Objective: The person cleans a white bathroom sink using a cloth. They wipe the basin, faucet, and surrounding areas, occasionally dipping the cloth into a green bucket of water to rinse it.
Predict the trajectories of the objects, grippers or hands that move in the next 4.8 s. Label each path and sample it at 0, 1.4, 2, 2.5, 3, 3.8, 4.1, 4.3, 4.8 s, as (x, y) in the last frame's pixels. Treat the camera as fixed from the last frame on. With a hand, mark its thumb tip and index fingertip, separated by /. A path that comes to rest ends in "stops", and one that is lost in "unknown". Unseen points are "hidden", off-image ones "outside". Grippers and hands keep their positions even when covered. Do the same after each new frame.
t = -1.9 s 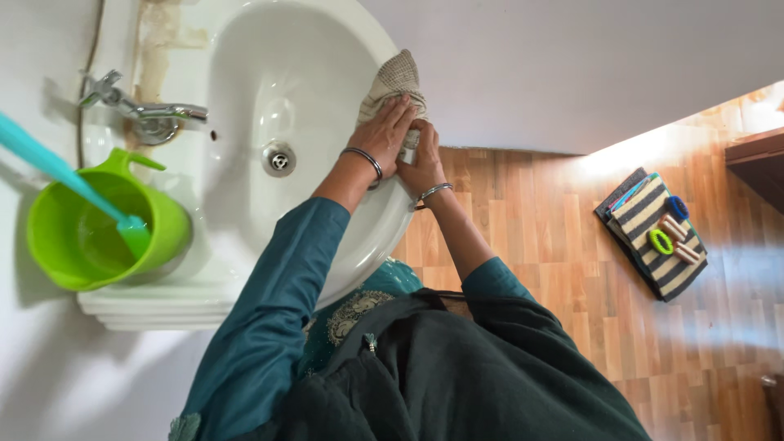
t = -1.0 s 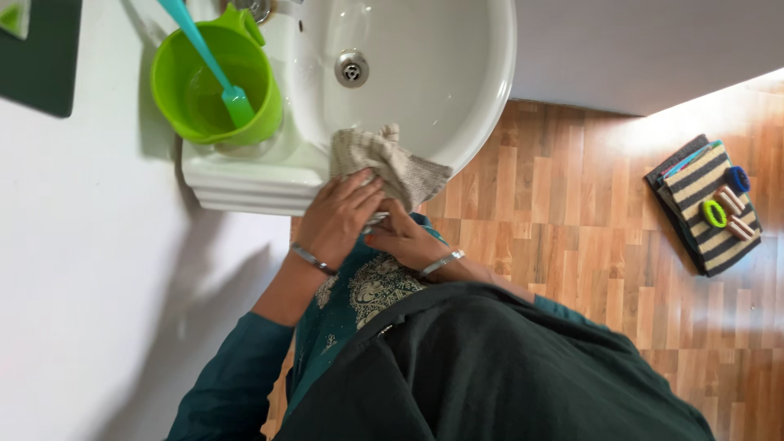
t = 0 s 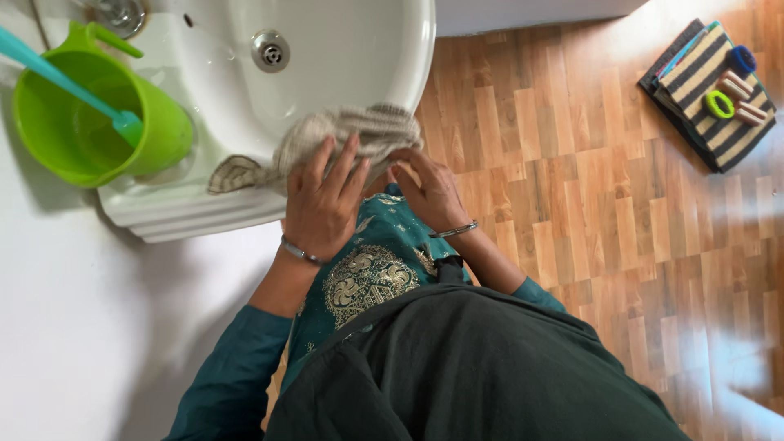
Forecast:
beige striped cloth: (337, 138) outside outside outside outside outside outside outside outside
left hand: (354, 189)/(361, 164) outside outside outside outside outside outside outside outside
right hand: (392, 172)/(390, 153) outside outside outside outside outside outside outside outside

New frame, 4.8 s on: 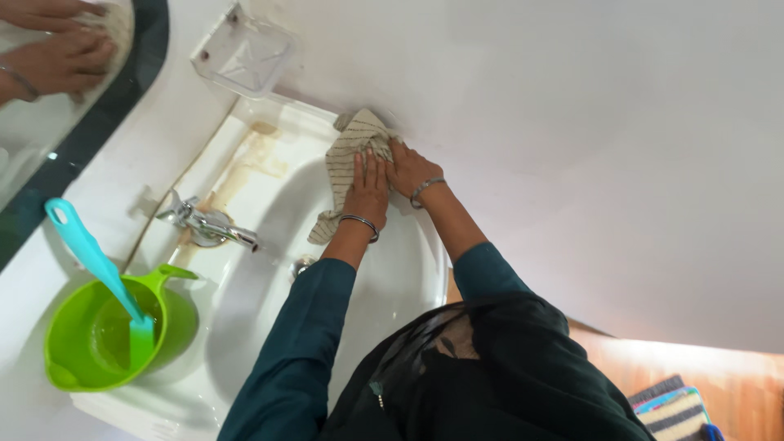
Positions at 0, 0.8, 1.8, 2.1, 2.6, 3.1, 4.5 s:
beige striped cloth: (353, 157) (393, 317) (347, 258) (322, 301) (329, 339) (289, 389) (293, 196)
left hand: (375, 203)/(379, 159) (390, 375)/(394, 358) outside outside (319, 351)/(317, 314) (277, 411)/(286, 390) (300, 234)/(307, 200)
right hand: (388, 164)/(394, 140) (405, 296)/(408, 269) (365, 227)/(384, 214) (329, 269)/(354, 256) (339, 326)/(338, 303) (312, 407)/(299, 378) (322, 190)/(309, 177)

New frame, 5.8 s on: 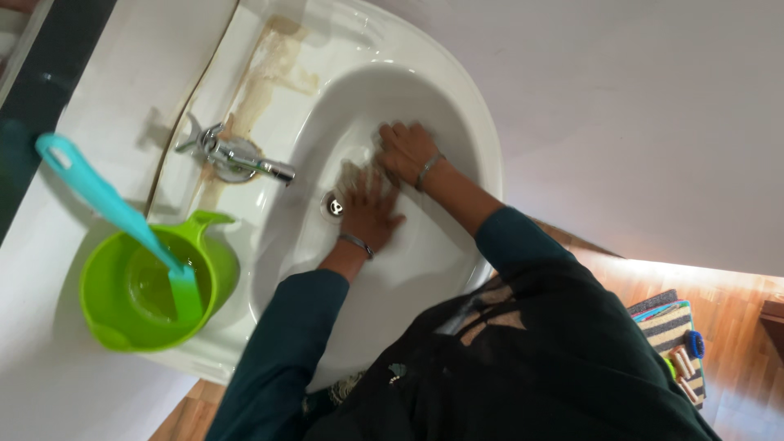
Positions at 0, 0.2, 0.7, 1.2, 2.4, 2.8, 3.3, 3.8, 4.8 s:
beige striped cloth: (368, 175) (359, 120) (423, 217) (488, 285) outside (273, 80) (325, 63) (302, 148) (273, 299)
left hand: (403, 218)/(394, 185) (383, 179)/(367, 140) (439, 241)/(442, 235) (460, 328)/(476, 290) (313, 50)/(280, 18) (323, 127)/(307, 111) (344, 115)/(340, 84) (317, 241)/(309, 216) (179, 344)/(180, 320)
right hand: (394, 168)/(395, 165) (360, 125)/(361, 120) (461, 235)/(454, 231) (487, 318)/(498, 289) (280, 27)/outside (286, 125)/(271, 115) (368, 87)/(350, 58) (321, 187)/(298, 156) (284, 330)/(266, 312)

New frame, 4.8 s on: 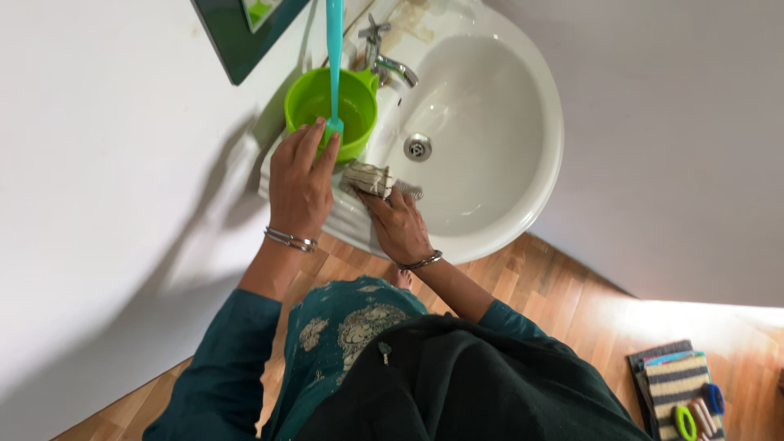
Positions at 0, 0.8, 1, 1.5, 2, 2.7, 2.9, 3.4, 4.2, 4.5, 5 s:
beige striped cloth: (374, 181) (340, 217) (407, 242) (471, 242) (511, 231) (518, 76) (486, 55) (393, 132) (433, 116) (459, 116) (440, 205)
left hand: (321, 162)/(335, 134) (303, 195)/(321, 180) (321, 219)/(339, 205) (433, 245)/(454, 235) (456, 246)/(459, 218) (434, 244)/(426, 232) (434, 243)/(425, 230) (431, 243)/(428, 235) (397, 213)/(396, 208) stops
right hand: (376, 211)/(364, 193) (331, 269)/(323, 249) (392, 271)/(393, 269) (428, 296)/(437, 283) (480, 247)/(507, 224) (517, 95)/(520, 67) (490, 67)/(486, 53) (380, 175)/(380, 151) (425, 137)/(418, 128) (453, 134)/(449, 127) (448, 218)/(426, 216)

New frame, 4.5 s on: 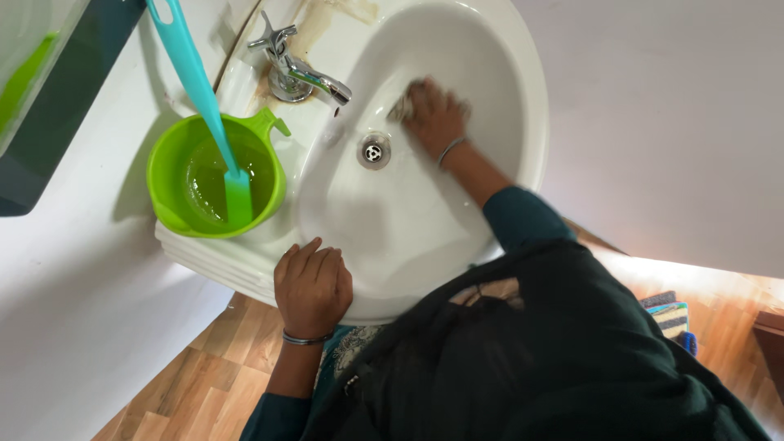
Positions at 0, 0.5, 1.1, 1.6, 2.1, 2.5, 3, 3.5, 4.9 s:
beige striped cloth: (414, 105) (399, 216) (461, 157) (410, 234) (412, 207) (440, 157) (404, 142) (419, 212) (412, 44)
left hand: (338, 259)/(338, 253) (338, 262)/(337, 256) (339, 257)/(336, 252) (382, 222)/(383, 213) (398, 198)/(391, 199) (368, 119)/(363, 121) (325, 100)/(311, 104) (369, 217)/(359, 220) (410, 112)/(399, 77)
right hand: (408, 128)/(404, 119) (409, 229)/(384, 230) (470, 195)/(457, 158) (432, 241)/(426, 227) (436, 218)/(429, 206) (524, 132)/(515, 120) (453, 125)/(460, 117) (451, 194)/(449, 175) (416, 64)/(420, 26)

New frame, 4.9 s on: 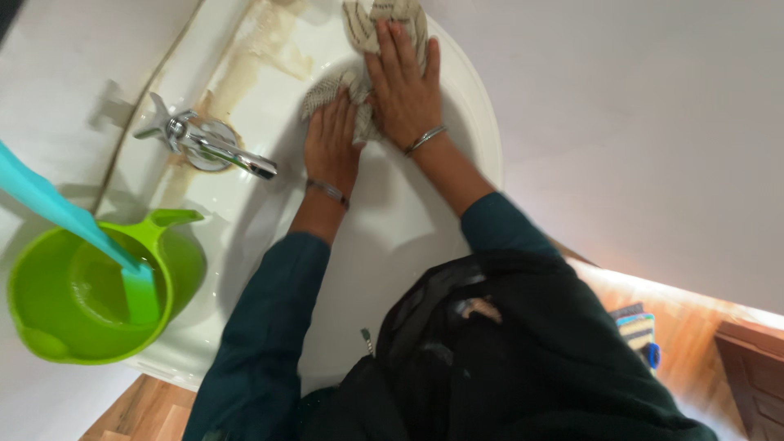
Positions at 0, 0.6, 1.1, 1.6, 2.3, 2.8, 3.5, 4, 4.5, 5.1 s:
beige striped cloth: (365, 64) (264, 273) (334, 170) (357, 267) (455, 148) outside (241, 6) outside outside (476, 92)
left hand: (366, 141)/(352, 100) (322, 350)/(283, 323) (362, 242)/(359, 208) (381, 330)/(373, 300) (478, 224)/(458, 177) (404, 42)/(374, 9) (322, 58)/(282, 22) outside outside (472, 166)/(492, 111)
right hand: (370, 91)/(372, 47) (287, 317)/(262, 274) (370, 200)/(350, 169) (374, 310)/(374, 277) (468, 173)/(493, 134) outside outside outside outside (496, 112)/(480, 94)

